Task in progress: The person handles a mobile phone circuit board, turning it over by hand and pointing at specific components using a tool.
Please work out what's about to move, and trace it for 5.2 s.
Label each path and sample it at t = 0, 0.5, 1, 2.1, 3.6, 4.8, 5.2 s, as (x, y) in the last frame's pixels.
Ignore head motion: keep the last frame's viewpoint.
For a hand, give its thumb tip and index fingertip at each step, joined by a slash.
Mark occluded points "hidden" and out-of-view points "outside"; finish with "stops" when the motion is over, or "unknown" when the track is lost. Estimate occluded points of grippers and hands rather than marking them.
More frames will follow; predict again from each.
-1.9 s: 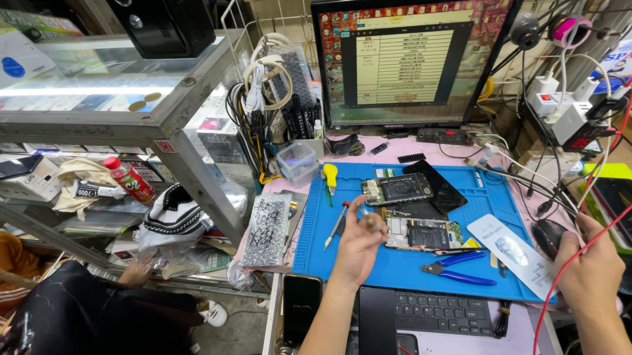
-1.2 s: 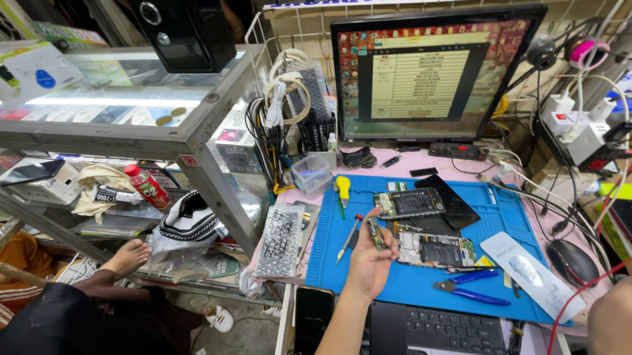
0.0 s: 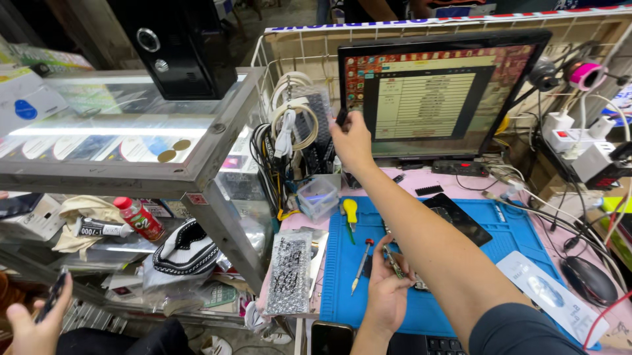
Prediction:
small green phone circuit board: (393, 262) (401, 269) (414, 283) (410, 275) (404, 287) stops
black permanent marker: (343, 118) (477, 230) (442, 290) (501, 333) (465, 319) stops
left hand: (410, 281)/(394, 236) (413, 285)/(401, 244) (435, 285)/(429, 277) (413, 277)/(414, 264) (374, 256)/(417, 271) stops
right hand: (332, 124)/(345, 117) (472, 238)/(471, 233) (438, 299)/(446, 291) (505, 314)/(496, 289) (432, 308)/(441, 297) (419, 306)/(429, 298) (419, 302)/(431, 295)

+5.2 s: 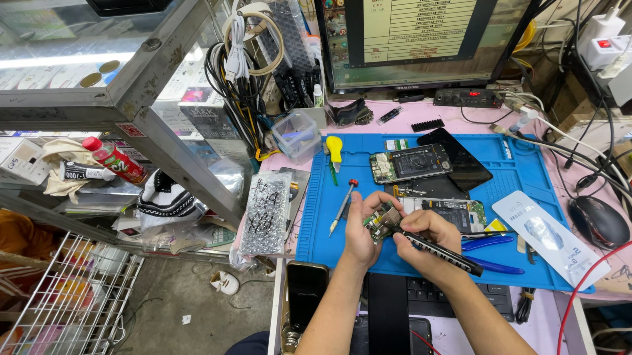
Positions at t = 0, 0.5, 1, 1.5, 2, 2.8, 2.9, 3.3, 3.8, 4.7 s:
black permanent marker: (440, 253) (437, 253) (442, 255) (441, 249) (438, 250) (441, 252) (441, 252) (438, 252) (439, 255) (526, 286)
left hand: (352, 193)/(394, 207) (354, 193)/(396, 207) (354, 194)/(396, 208) (354, 194)/(397, 209) (354, 194)/(397, 210) (354, 195)/(398, 210) (354, 195)/(398, 211) (355, 196)/(398, 211) (354, 196)/(397, 211) (367, 198)/(390, 199)
right hand: (396, 237)/(408, 230) (396, 239)/(407, 231) (398, 238)/(410, 232) (401, 234)/(414, 229) (398, 236)/(409, 230) (401, 236)/(413, 231) (399, 237)/(411, 231) (398, 237)/(409, 231) (399, 239)/(412, 235) (490, 267)/(498, 262)

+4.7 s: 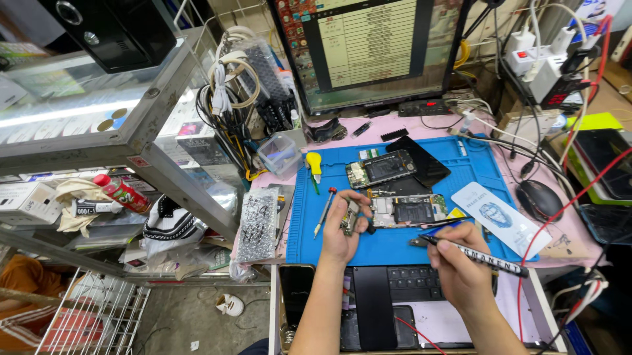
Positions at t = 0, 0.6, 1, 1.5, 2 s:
small green phone circuit board: (351, 216) (346, 215) (308, 208) (319, 190) (330, 179)
black permanent marker: (474, 255) (513, 280) (524, 278) (520, 223) (507, 210)
left hand: (338, 199)/(358, 198) (361, 211)/(346, 206) (291, 189)/(309, 196) (317, 194)/(311, 178) (325, 181)/(320, 171)
right hand: (444, 245)/(450, 239) (495, 269)/(480, 254) (500, 263)/(491, 250) (495, 210)/(500, 200) (484, 196)/(494, 184)

